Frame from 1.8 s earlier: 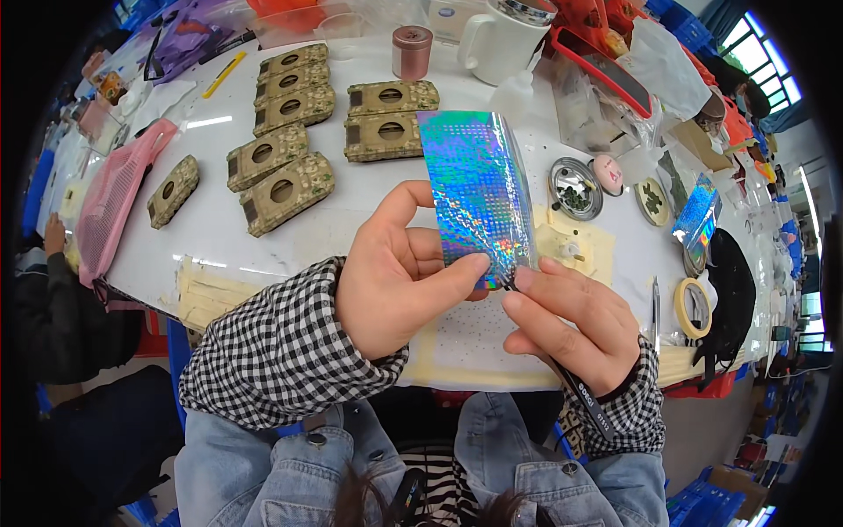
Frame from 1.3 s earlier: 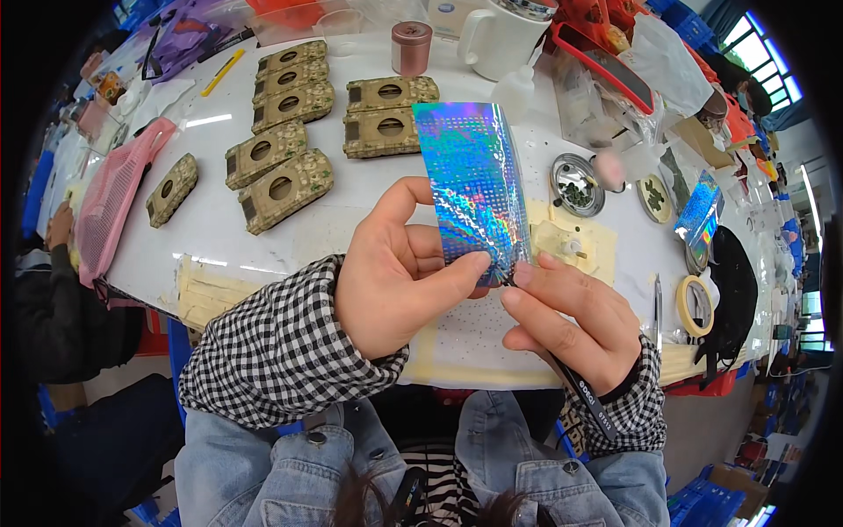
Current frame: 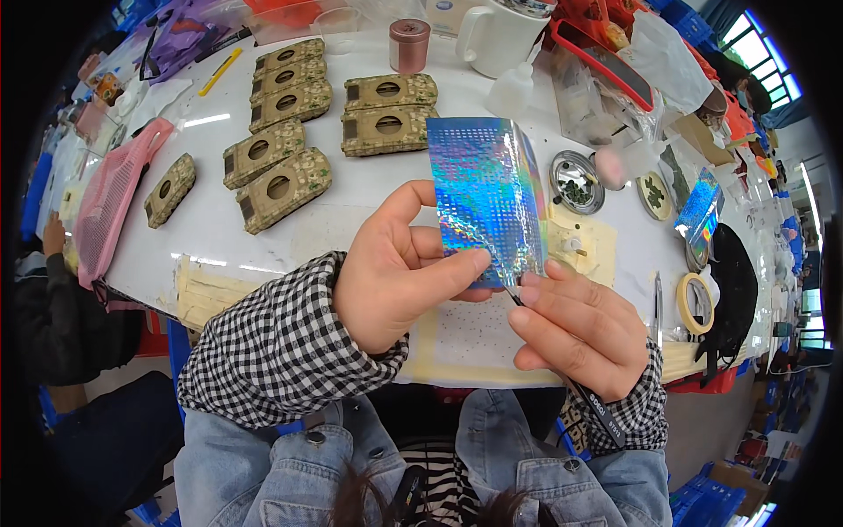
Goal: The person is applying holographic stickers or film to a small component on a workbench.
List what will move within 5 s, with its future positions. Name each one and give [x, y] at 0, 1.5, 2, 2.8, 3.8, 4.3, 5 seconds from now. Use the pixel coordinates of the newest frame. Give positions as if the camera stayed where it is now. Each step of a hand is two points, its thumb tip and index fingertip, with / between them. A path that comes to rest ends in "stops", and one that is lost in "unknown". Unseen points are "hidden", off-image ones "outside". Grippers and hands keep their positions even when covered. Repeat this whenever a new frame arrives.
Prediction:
holographic sticker sheet: [485, 200] [479, 189] [484, 191] [479, 191] [483, 194] [479, 188] [478, 169]
black tweezers: [566, 374] [611, 375] [582, 360] [570, 368] [614, 368] [592, 372] [627, 374]
left hand: [477, 254]/[467, 199] [475, 241]/[458, 182] [481, 250]/[464, 207] [480, 251]/[465, 206] [471, 238]/[457, 193] [457, 227]/[448, 190] [470, 230]/[476, 204]
right hand: [507, 357]/[514, 309] [555, 359]/[574, 311] [516, 353]/[518, 294] [505, 340]/[511, 291] [566, 352]/[580, 315] [563, 346]/[574, 320] [569, 361]/[591, 312]

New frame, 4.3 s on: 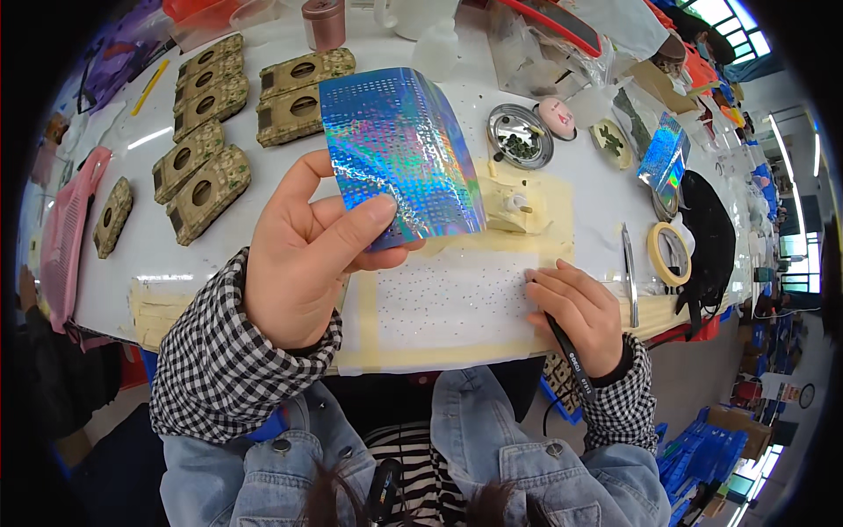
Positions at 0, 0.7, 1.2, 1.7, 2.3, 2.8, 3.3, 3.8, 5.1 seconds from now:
holographic sticker sheet: [399, 155] [394, 135] [394, 149] [384, 148] [392, 157] [394, 160] [404, 180] [381, 175] [379, 179]
black tweezers: [562, 340] [597, 344] [535, 332] [521, 341] [511, 350] [511, 351] [518, 352] [514, 354] [534, 315]
left hand: [375, 201]/[368, 163] [390, 203]/[399, 173] [401, 215]/[411, 182] [401, 218]/[409, 179] [402, 217]/[411, 185] [402, 216]/[412, 184] [392, 210]/[413, 191] [400, 221]/[412, 192] [395, 222]/[399, 186]
right hand: [527, 315]/[534, 286] [528, 334]/[545, 277] [454, 321]/[445, 259] [446, 313]/[444, 260] [441, 315]/[443, 268] [442, 326]/[444, 273] [451, 345]/[454, 296] [447, 337]/[447, 288] [471, 301]/[471, 273]

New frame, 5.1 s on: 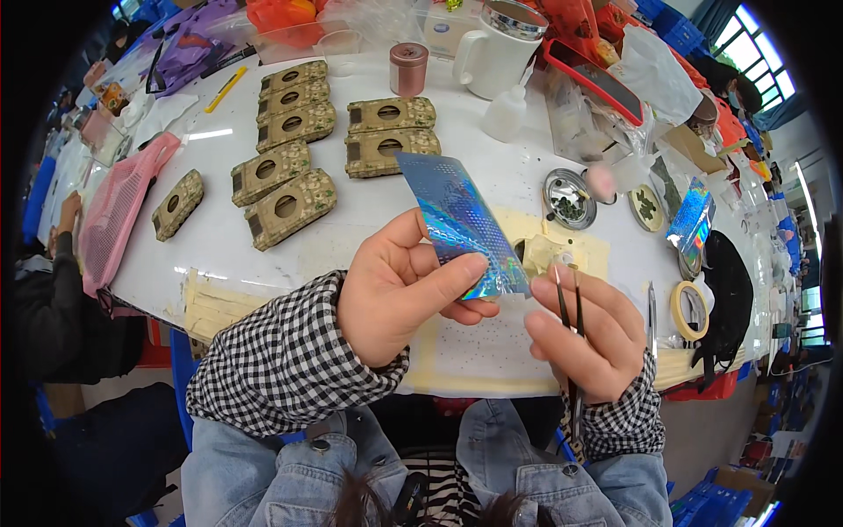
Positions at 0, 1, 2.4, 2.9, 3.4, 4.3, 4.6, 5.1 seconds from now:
holographic sticker sheet: [461, 225] [489, 335] [484, 327] [484, 329] [478, 328] [483, 322] [486, 289] [492, 258]
black tweezers: [573, 349] [631, 315] [596, 306] [598, 307] [588, 339] [616, 325] [589, 321] [531, 355]
left hand: [472, 263]/[474, 233] [464, 274]/[446, 202] [476, 286]/[457, 227] [479, 289]/[459, 231] [475, 287]/[457, 227] [473, 289]/[453, 228] [462, 299]/[434, 221] [447, 260]/[440, 210]
right hand: [523, 334]/[528, 310] [570, 283]/[568, 239] [535, 320]/[533, 281] [537, 320]/[534, 282] [523, 342]/[521, 297] [542, 335]/[553, 279] [529, 308]/[567, 309] [525, 348]/[529, 354]

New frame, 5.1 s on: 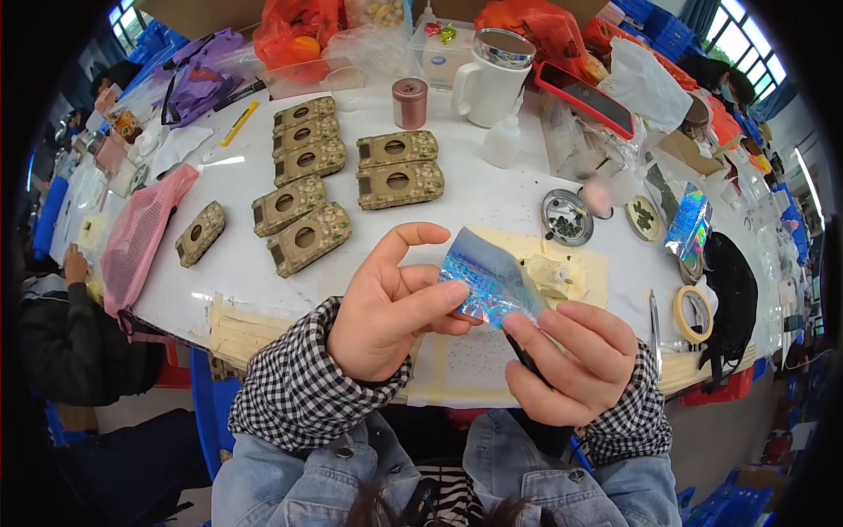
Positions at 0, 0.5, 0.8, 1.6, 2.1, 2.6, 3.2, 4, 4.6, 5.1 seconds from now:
holographic sticker sheet: [490, 279] [480, 272] [470, 241] [450, 249] [457, 256] [450, 245] [437, 234] [503, 267] [537, 235] [523, 242]
black tweezers: [529, 364] [572, 350] [549, 373] [538, 366] [538, 366] [571, 381] [570, 420] [617, 312] [644, 294] [629, 280]
left hand: [450, 283]/[444, 238] [453, 289]/[418, 216] [457, 294]/[420, 223] [451, 293]/[414, 224] [448, 292]/[414, 221] [444, 276]/[405, 210] [419, 246]/[388, 197] [451, 324]/[430, 227] [469, 275]/[477, 211] [491, 261]/[511, 246]
right hand: [523, 358]/[527, 363] [522, 406]/[553, 318] [506, 365]/[511, 334] [501, 357]/[498, 331] [502, 355]/[499, 331] [533, 375]/[535, 351] [547, 407]/[553, 389] [572, 284]/[586, 285] [586, 251]/[622, 244] [583, 259]/[612, 257]

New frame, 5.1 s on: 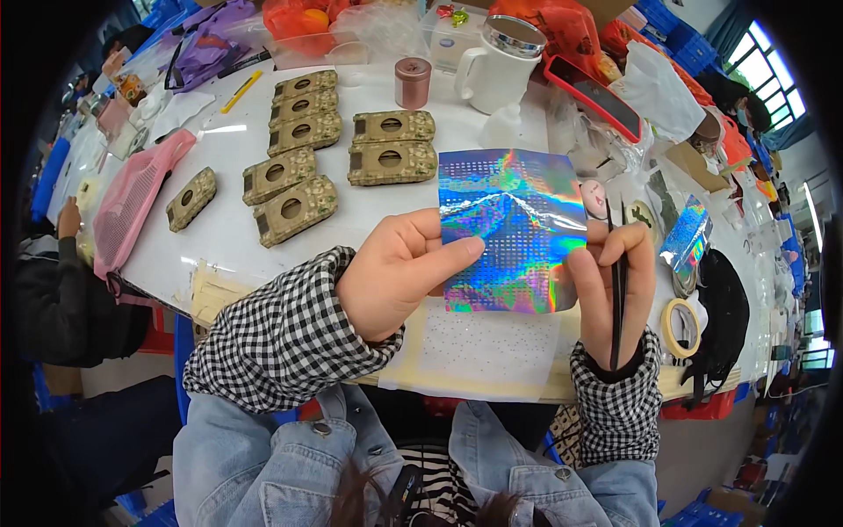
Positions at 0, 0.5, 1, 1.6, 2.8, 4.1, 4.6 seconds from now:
holographic sticker sheet: [511, 231] [504, 233] [493, 238] [468, 234] [468, 237] [459, 243] [456, 236]
black tweezers: [618, 283] [614, 285] [604, 296] [565, 333] [557, 350] [540, 360] [565, 394]
left hand: [475, 247]/[499, 234] [474, 252]/[497, 230] [475, 261]/[491, 239] [460, 246]/[483, 229] [470, 251]/[484, 241] [468, 254]/[482, 243] [457, 246]/[472, 225]
right hand: [572, 255]/[603, 257] [563, 257]/[598, 259] [551, 271]/[585, 268] [512, 326]/[536, 269] [502, 327]/[505, 290] [502, 330]/[502, 295] [525, 377]/[528, 350]

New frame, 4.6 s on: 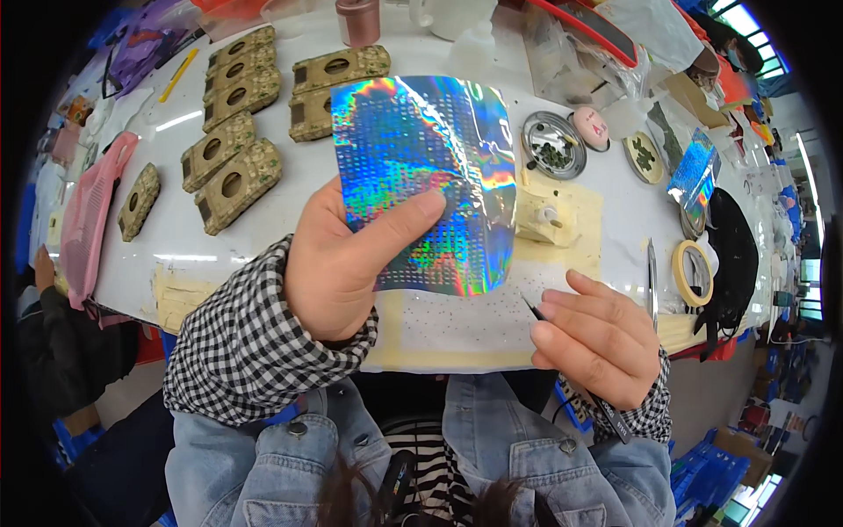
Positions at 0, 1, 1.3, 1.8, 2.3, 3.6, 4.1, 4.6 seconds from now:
holographic sticker sheet: [425, 184] [437, 191] [439, 191] [440, 197] [433, 198] [430, 193] stops
black tweezers: [580, 373] [592, 386] [571, 356] [546, 346] [548, 347] [563, 379] [562, 385] [594, 381]
left hand: [427, 198]/[446, 169] [440, 220]/[457, 183] [456, 234]/[463, 186] [458, 244]/[463, 184] [456, 245]/[447, 185] [444, 231]/[453, 192] [440, 222]/[456, 190] [448, 227]/[465, 187]
right hand: [529, 351]/[532, 322] [548, 366]/[557, 339] [510, 322]/[522, 286] [488, 303]/[489, 265] [487, 306]/[490, 266] [536, 358]/[540, 335] [538, 354]/[540, 333] [542, 350]/[558, 322]

